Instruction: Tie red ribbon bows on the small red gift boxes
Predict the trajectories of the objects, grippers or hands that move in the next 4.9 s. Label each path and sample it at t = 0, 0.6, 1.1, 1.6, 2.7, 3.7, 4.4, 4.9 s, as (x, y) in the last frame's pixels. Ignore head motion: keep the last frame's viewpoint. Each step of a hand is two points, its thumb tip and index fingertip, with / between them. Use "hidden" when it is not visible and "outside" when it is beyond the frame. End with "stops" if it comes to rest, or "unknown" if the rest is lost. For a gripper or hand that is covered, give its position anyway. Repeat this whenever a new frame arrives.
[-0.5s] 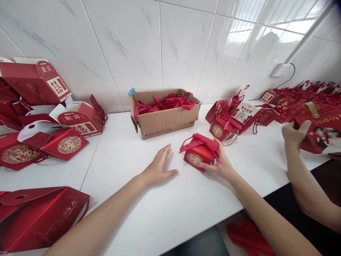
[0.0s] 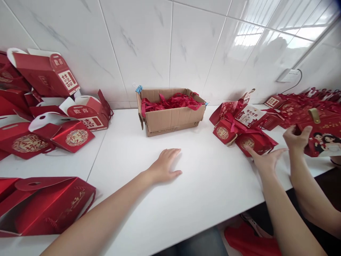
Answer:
small red gift box with tied bow: (255, 142) (323, 126) stops
small red gift box with cord handle: (49, 205) (49, 205) (118, 157) (185, 140) (187, 138) (185, 153) (184, 156) (184, 156)
red satin ribbon: hidden hidden hidden hidden (261, 120) (215, 165) (209, 167) (208, 167)
left hand: (182, 173)/(183, 151) (184, 177)/(184, 162) (182, 175)/(185, 164) (180, 174)/(185, 176) (175, 144)/(170, 136) (182, 163)/(171, 128) (174, 150)/(174, 133) (172, 164)/(174, 139)
right hand: (246, 146)/(290, 148) outside/(43, 154) (104, 168)/(116, 138) (188, 140)/(183, 123) (280, 99)/(289, 91) (196, 164)/(189, 135) (189, 144)/(185, 135) (190, 147)/(186, 140)

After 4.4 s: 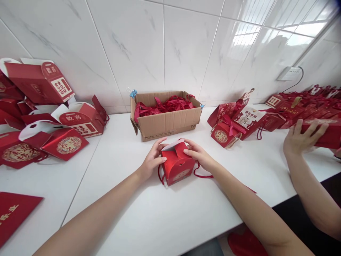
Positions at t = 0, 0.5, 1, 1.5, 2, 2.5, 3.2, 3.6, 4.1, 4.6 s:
red satin ribbon: (204, 175) (203, 175) (205, 175) (203, 170) (203, 173) (204, 177) (203, 159) (204, 164) (203, 162) (206, 162)
left hand: (167, 157)/(168, 139) (162, 174)/(166, 146) (172, 180)/(162, 141) (165, 183)/(163, 142) (171, 168)/(164, 159) (170, 163)/(172, 157) (176, 166)/(175, 154) (176, 165)/(172, 154) (178, 168)/(168, 148) (166, 162)/(163, 140)
right hand: (183, 150)/(180, 140) (184, 153)/(180, 145) (184, 157)/(178, 145) (192, 143)/(186, 140) (183, 156)/(181, 145) (183, 164)/(180, 144) (200, 144)/(196, 146) (194, 153)/(193, 150) (197, 144)/(198, 147) (203, 146)/(206, 150)

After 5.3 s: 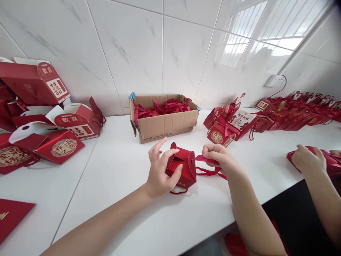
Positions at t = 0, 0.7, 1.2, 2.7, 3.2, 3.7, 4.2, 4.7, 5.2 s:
small red gift box with cord handle: (181, 168) (182, 168) (180, 170) (182, 172) (180, 173) (180, 173) (174, 171) stops
red satin ribbon: (207, 169) (199, 166) (185, 152) (190, 169) (188, 170) (175, 159) (167, 147) (160, 141) (163, 150)
left hand: (178, 164)/(178, 153) (180, 160)/(181, 163) (166, 146)/(170, 145) (175, 149)/(172, 147) (172, 147)/(169, 153) (167, 144)/(166, 151) (145, 128)/(143, 133) (115, 114)/(113, 119) (155, 150)/(164, 140)
right hand: (203, 155)/(209, 160) (193, 156)/(194, 158) (185, 171)/(183, 143) (177, 151)/(179, 157) (178, 151)/(177, 158) (180, 148)/(177, 159) (182, 157)/(176, 156) (180, 156)/(173, 162) (181, 162)/(179, 161)

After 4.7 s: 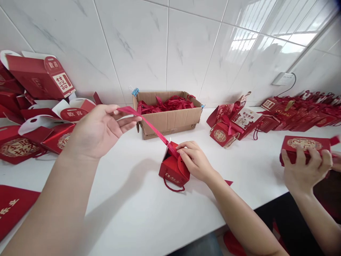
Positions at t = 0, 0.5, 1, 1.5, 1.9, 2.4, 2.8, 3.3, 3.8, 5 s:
small red gift box with cord handle: (175, 167) (174, 166) (175, 166) (174, 164) (175, 164) (175, 164) (176, 165) (176, 166) (176, 167) (183, 169)
red satin ribbon: (162, 137) (166, 146) (185, 163) (180, 161) (179, 158) (179, 155) (180, 156) (178, 157) stops
left hand: (118, 108)/(116, 113) (158, 145)/(166, 136) (175, 155)/(180, 153) (173, 157)/(157, 155) (175, 156)/(156, 154) (173, 153)/(154, 157) (170, 152)/(153, 162) (168, 162)/(155, 170) (163, 161)/(152, 169) (165, 162)/(148, 164)
right hand: (182, 152)/(175, 158) (183, 158)/(181, 157) (186, 159)/(185, 149) (185, 165)/(191, 157) (186, 158)/(192, 163) (187, 156)/(193, 160) (185, 155)/(190, 157) (183, 156)/(188, 159) (188, 152)/(190, 157) (193, 141)/(196, 152)

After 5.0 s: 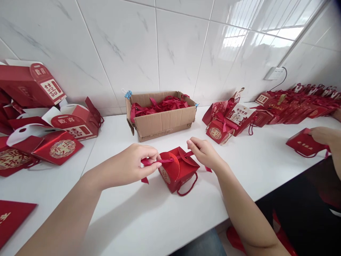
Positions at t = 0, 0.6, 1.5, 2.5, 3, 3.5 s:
small red gift box with cord handle: (178, 170) (181, 168) (175, 169) (169, 172) (171, 167) (174, 163)
red satin ribbon: (174, 159) (173, 158) (166, 158) (162, 141) (175, 113) (179, 114)
left hand: (159, 164)/(142, 167) (165, 166)/(154, 175) (144, 140)/(135, 145) (166, 121)/(168, 131) (177, 114)/(182, 114) (180, 110)/(179, 113)
right hand: (187, 141)/(191, 151) (187, 143)/(199, 145) (205, 134)/(203, 134) (191, 121)/(186, 129) (177, 118)/(178, 132) (174, 128)/(176, 135)

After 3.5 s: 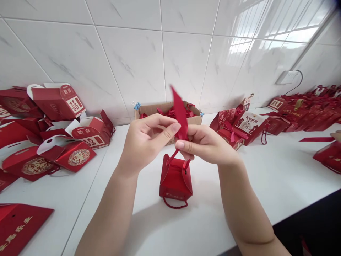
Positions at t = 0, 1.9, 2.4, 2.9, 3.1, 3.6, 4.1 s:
small red gift box with cord handle: (176, 179) (185, 178) (187, 176) (185, 171) (186, 172) stops
red satin ribbon: (181, 128) (193, 140) (180, 157) (177, 159) (188, 161) (189, 164) (190, 164)
left hand: (181, 126)/(181, 128) (165, 130)/(162, 137) unknown
right hand: (175, 144)/(178, 150) (213, 136)/(205, 152) (227, 146)/(223, 160) (211, 153)/(216, 156) (203, 164)/(213, 160) (202, 185)/(209, 169) (199, 183)/(207, 168)

